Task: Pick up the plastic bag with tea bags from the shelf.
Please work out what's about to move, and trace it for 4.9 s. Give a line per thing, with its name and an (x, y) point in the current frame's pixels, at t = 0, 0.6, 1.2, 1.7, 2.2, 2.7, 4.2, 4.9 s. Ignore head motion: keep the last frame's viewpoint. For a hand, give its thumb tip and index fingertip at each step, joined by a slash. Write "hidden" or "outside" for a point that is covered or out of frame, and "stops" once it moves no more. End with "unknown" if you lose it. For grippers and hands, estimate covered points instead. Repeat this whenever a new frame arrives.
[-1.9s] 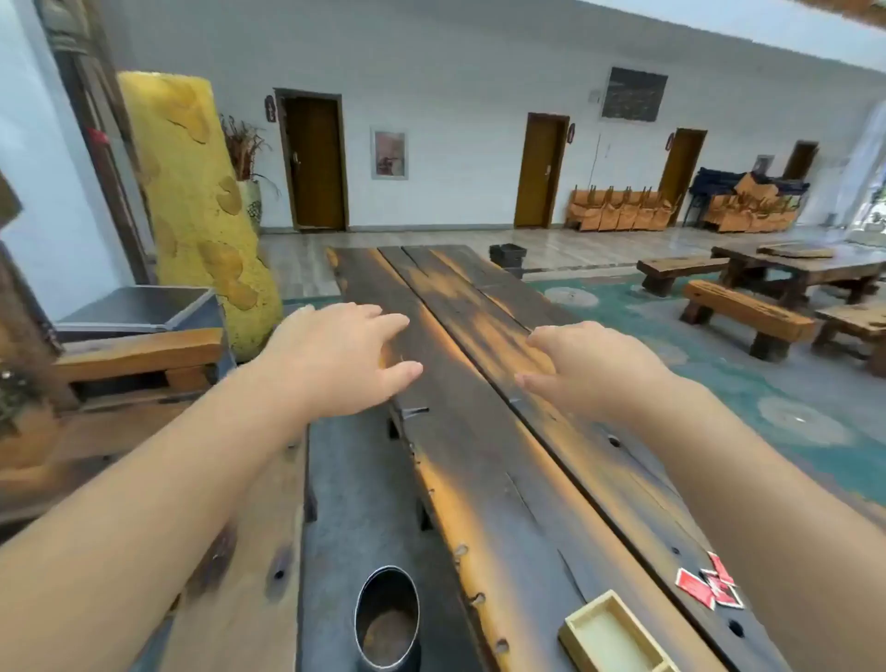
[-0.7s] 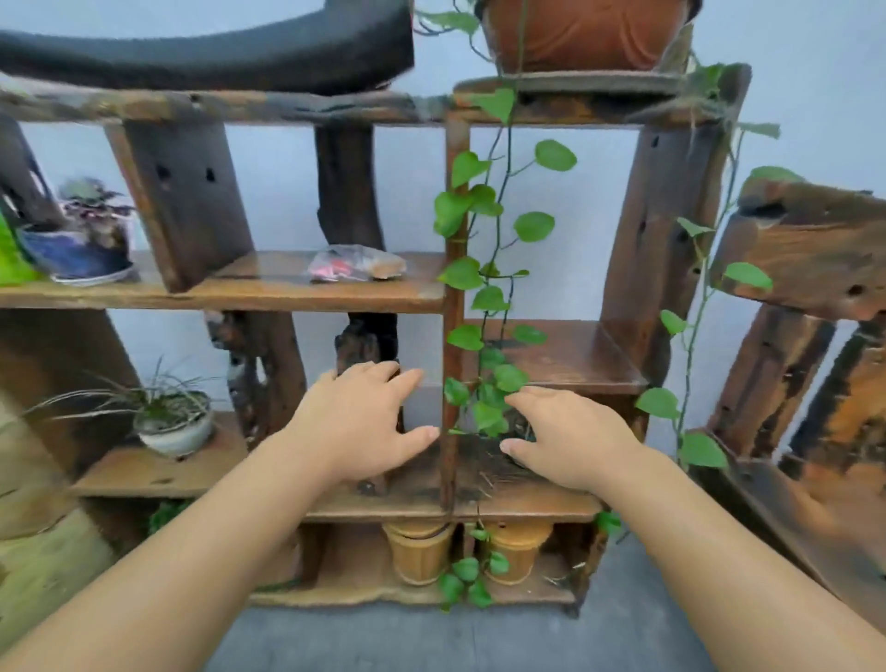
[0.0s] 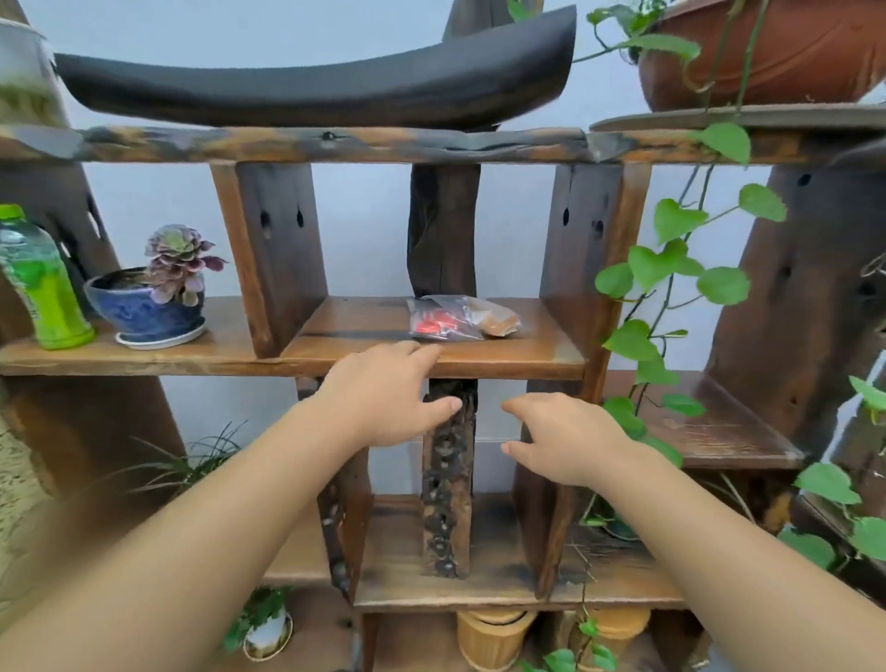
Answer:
clear zip bag for brown-and-white tea bags: (482, 316) (479, 315) (469, 317) (433, 316) (436, 307) (441, 307) outside outside
clear zip bag for red tea bags: (438, 320) (439, 314) (429, 320) (448, 338) (458, 312) (462, 287) hidden hidden
pile of brown-and-white tea bags: (494, 320) (488, 320) (474, 323) (433, 323) (435, 317) (437, 321) outside outside
pile of red tea bags: (436, 324) (443, 317) (435, 322) (443, 312) (451, 300) (460, 288) hidden hidden
left hand: (461, 394)/(446, 338) (451, 332)/(446, 331) (440, 322)/(436, 309) (428, 287)/(425, 301) (437, 313)/(420, 284) (439, 297)/(433, 285) (473, 653)/(482, 637) outside
right hand: (500, 438)/(500, 397) (493, 301)/(490, 307) (469, 305)/(473, 303) (425, 308)/(438, 306) (426, 314)/(431, 298) (432, 314)/(459, 291) outside/(490, 653) outside

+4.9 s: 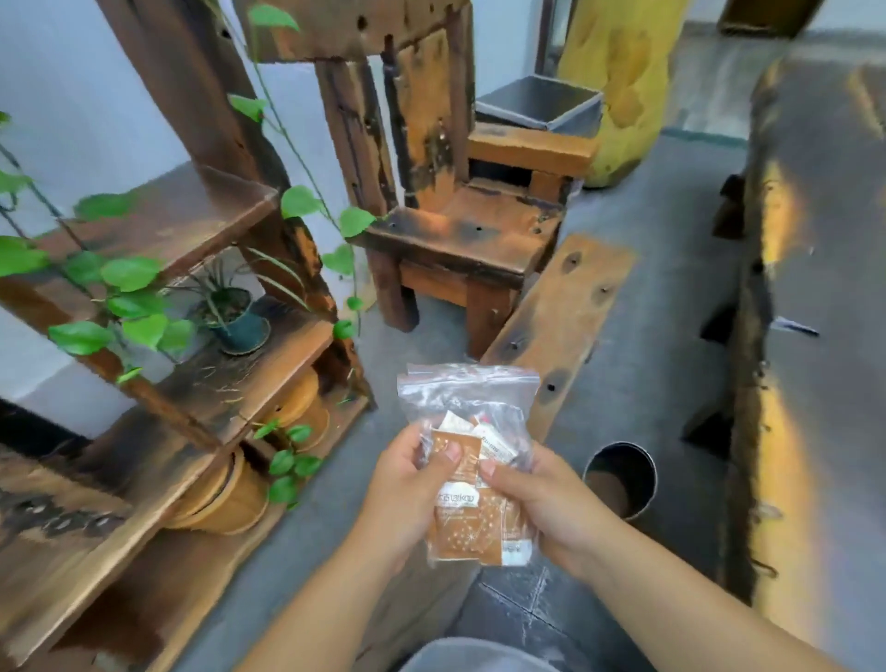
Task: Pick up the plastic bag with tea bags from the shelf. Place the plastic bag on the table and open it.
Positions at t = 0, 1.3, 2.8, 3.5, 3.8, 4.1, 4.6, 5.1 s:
clear zip bag for brown-and-white tea bags: (471, 464) outside outside outside outside outside outside outside
pile of brown-and-white tea bags: (473, 492) outside hidden hidden hidden hidden hidden hidden
left hand: (455, 451)/(460, 431) outside outside outside outside outside outside outside
right hand: (476, 473)/(468, 447) outside outside outside outside outside outside outside

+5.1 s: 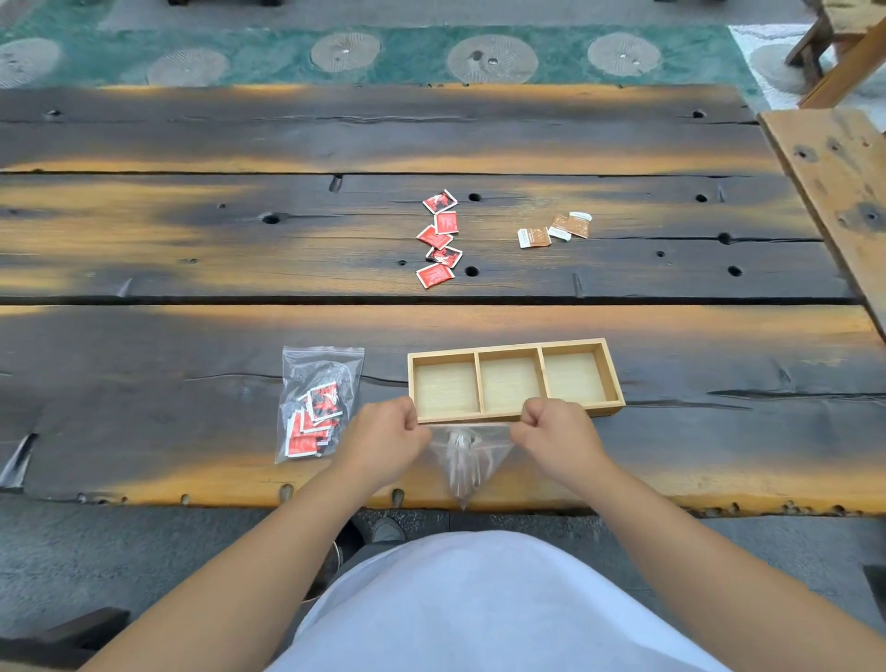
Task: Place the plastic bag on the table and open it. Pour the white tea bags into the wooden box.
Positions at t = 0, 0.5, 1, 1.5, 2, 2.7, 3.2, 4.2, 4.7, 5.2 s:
clear zip bag for brown-and-white tea bags: (469, 457) (469, 463) (455, 446) (436, 408) (454, 416) (447, 402) (443, 388) (447, 393) (443, 409) (444, 429)
pile of brown-and-white tea bags: hidden (465, 451) (463, 453) (460, 454) (465, 453) (457, 432) (446, 388) stops
left hand: (420, 432)/(414, 441) (420, 448)/(441, 452) (431, 432)/(409, 377) (459, 454)/(446, 403) (458, 433)/(434, 403) (437, 402)/(451, 416) (422, 398)/(438, 400) (427, 411)/(439, 392) (422, 437)/(428, 387) (413, 391)/(441, 409)
right hand: (514, 433)/(529, 445) (531, 444)/(502, 450) (479, 446)/(480, 453) (460, 402)/(491, 347) (470, 427)/(459, 426) (458, 402)/(453, 412) (473, 386)/(458, 390) (477, 393)/(466, 377) (482, 420)/(458, 395) (485, 446)/(463, 412)

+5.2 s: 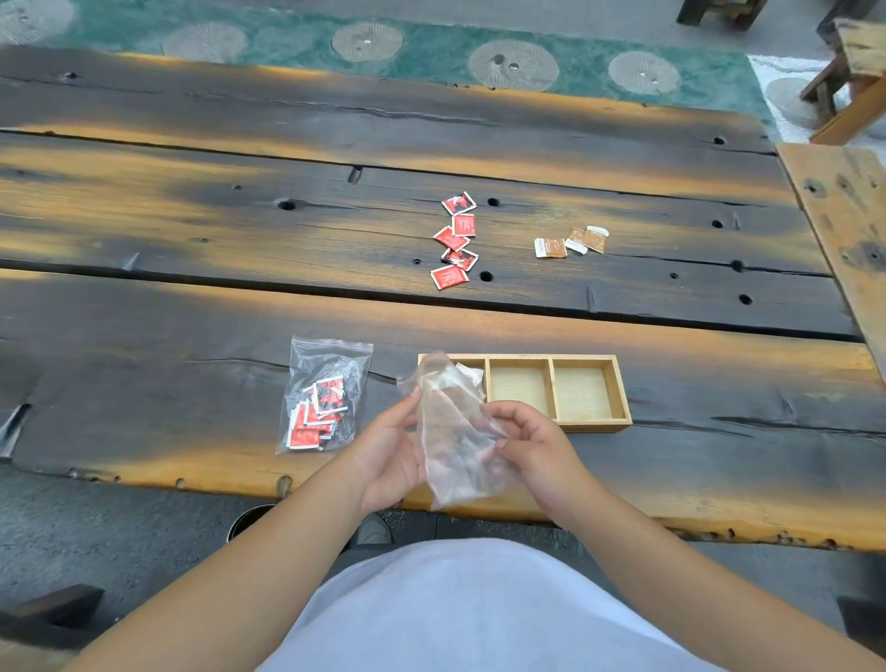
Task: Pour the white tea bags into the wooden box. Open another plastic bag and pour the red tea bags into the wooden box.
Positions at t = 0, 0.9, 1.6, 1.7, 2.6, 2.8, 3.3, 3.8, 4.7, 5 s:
clear zip bag for brown-and-white tea bags: (457, 435) (593, 432) (676, 428) (669, 429) (662, 423) stops
clear zip bag for red tea bags: (324, 394) (324, 394) (324, 394) (324, 394) (331, 388) (326, 398) (325, 398) (352, 412) stops
left hand: (430, 394)/(454, 414) (589, 387)/(592, 391) (674, 474)/(665, 484) (662, 476)/(649, 482) (330, 364)/(322, 353) (300, 346)/(278, 333) (304, 344)/(308, 349) (323, 384)/(313, 385) (322, 389)/(329, 390) (329, 380)/(327, 386)
right hand: (498, 456)/(479, 419) (659, 379)/(661, 390) (700, 374)/(713, 388) (695, 376)/(697, 388) (379, 369)/(379, 350) (341, 358)/(348, 335) (330, 349)/(336, 358) (330, 396)/(334, 409) (340, 388)/(333, 400) (342, 395)/(335, 394)

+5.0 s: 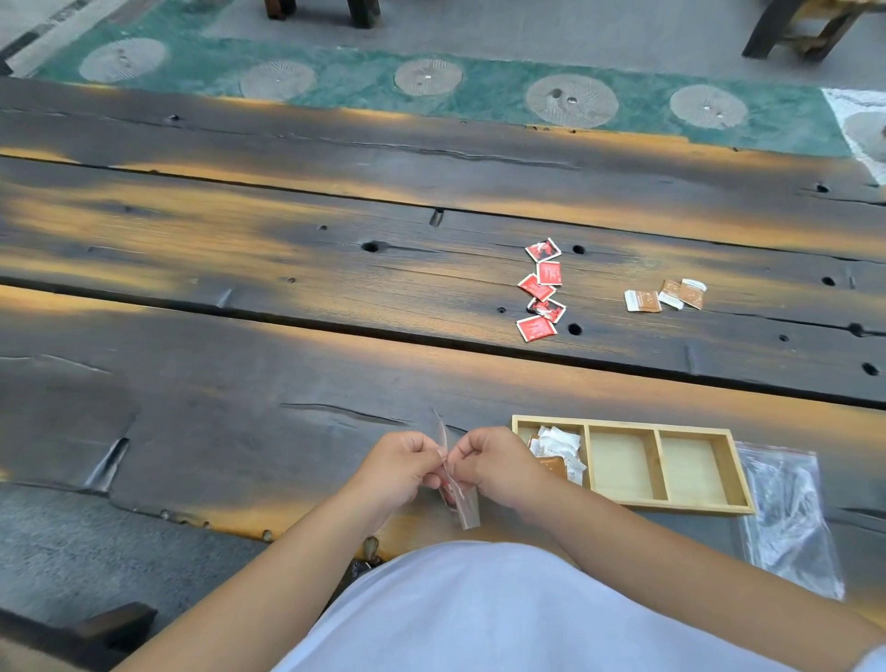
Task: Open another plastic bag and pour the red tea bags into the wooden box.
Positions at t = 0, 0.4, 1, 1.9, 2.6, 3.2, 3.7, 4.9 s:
clear zip bag for red tea bags: (455, 478) (455, 476) (444, 486) (434, 483) (597, 465) (689, 500) (688, 494) (702, 478)
pile of red tea bags: hidden (451, 491) (445, 487) (437, 481) (578, 518) (655, 544) (648, 518) (636, 451)
left hand: (442, 453)/(445, 464) (433, 470)/(445, 472) (428, 468)/(432, 475) (384, 478)/(391, 477) (575, 502)/(579, 465) (681, 516)/(647, 475) (667, 500)/(680, 524) (664, 492)/(675, 492)
right hand: (454, 470)/(451, 471) (463, 476)/(454, 467) (449, 475)/(446, 484) (487, 468)/(484, 471) (608, 457)/(602, 414) (687, 526)/(673, 506) (689, 505)/(671, 515) (730, 499)/(706, 474)

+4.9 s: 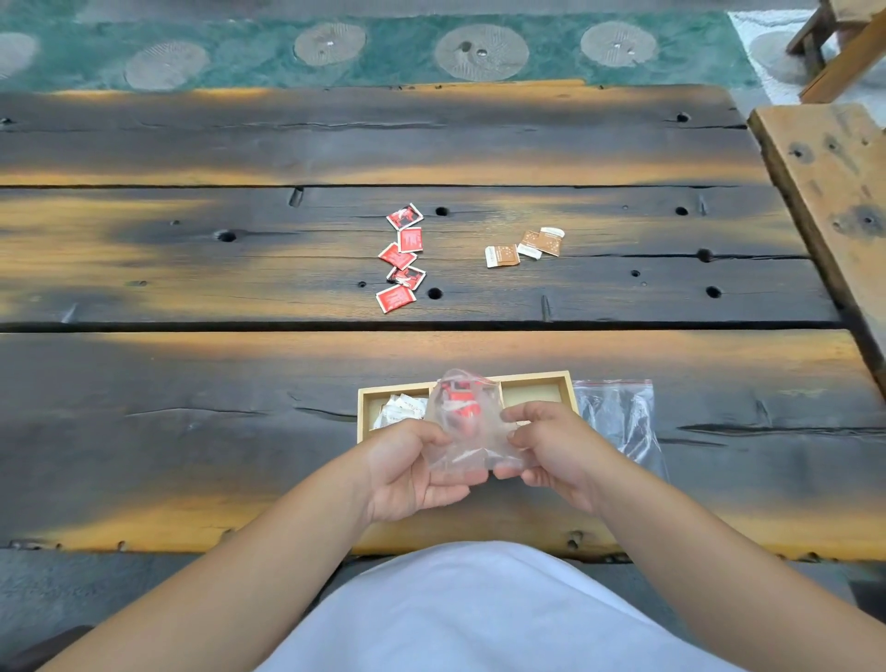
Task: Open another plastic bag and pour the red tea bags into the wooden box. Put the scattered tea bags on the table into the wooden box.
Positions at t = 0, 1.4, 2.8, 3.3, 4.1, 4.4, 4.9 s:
clear zip bag for red tea bags: (468, 425) (667, 461) (721, 518) stops
three brown-and-white tea bags: (526, 247) (526, 247) (517, 250) (503, 253) (492, 289) (479, 338) (476, 397)
left hand: (451, 443)/(473, 441) (675, 375)/(666, 356) (500, 286)/(499, 264) (492, 280)/(492, 262) (489, 287)/(482, 267) (474, 335)/(477, 319) (469, 399)/(476, 380)
right hand: (511, 439)/(497, 419) (755, 498)/(753, 507) (533, 243)/(533, 245) (504, 253)/(508, 244) (499, 280)/(487, 267) (486, 336)/(477, 323) (483, 400)/(479, 386)

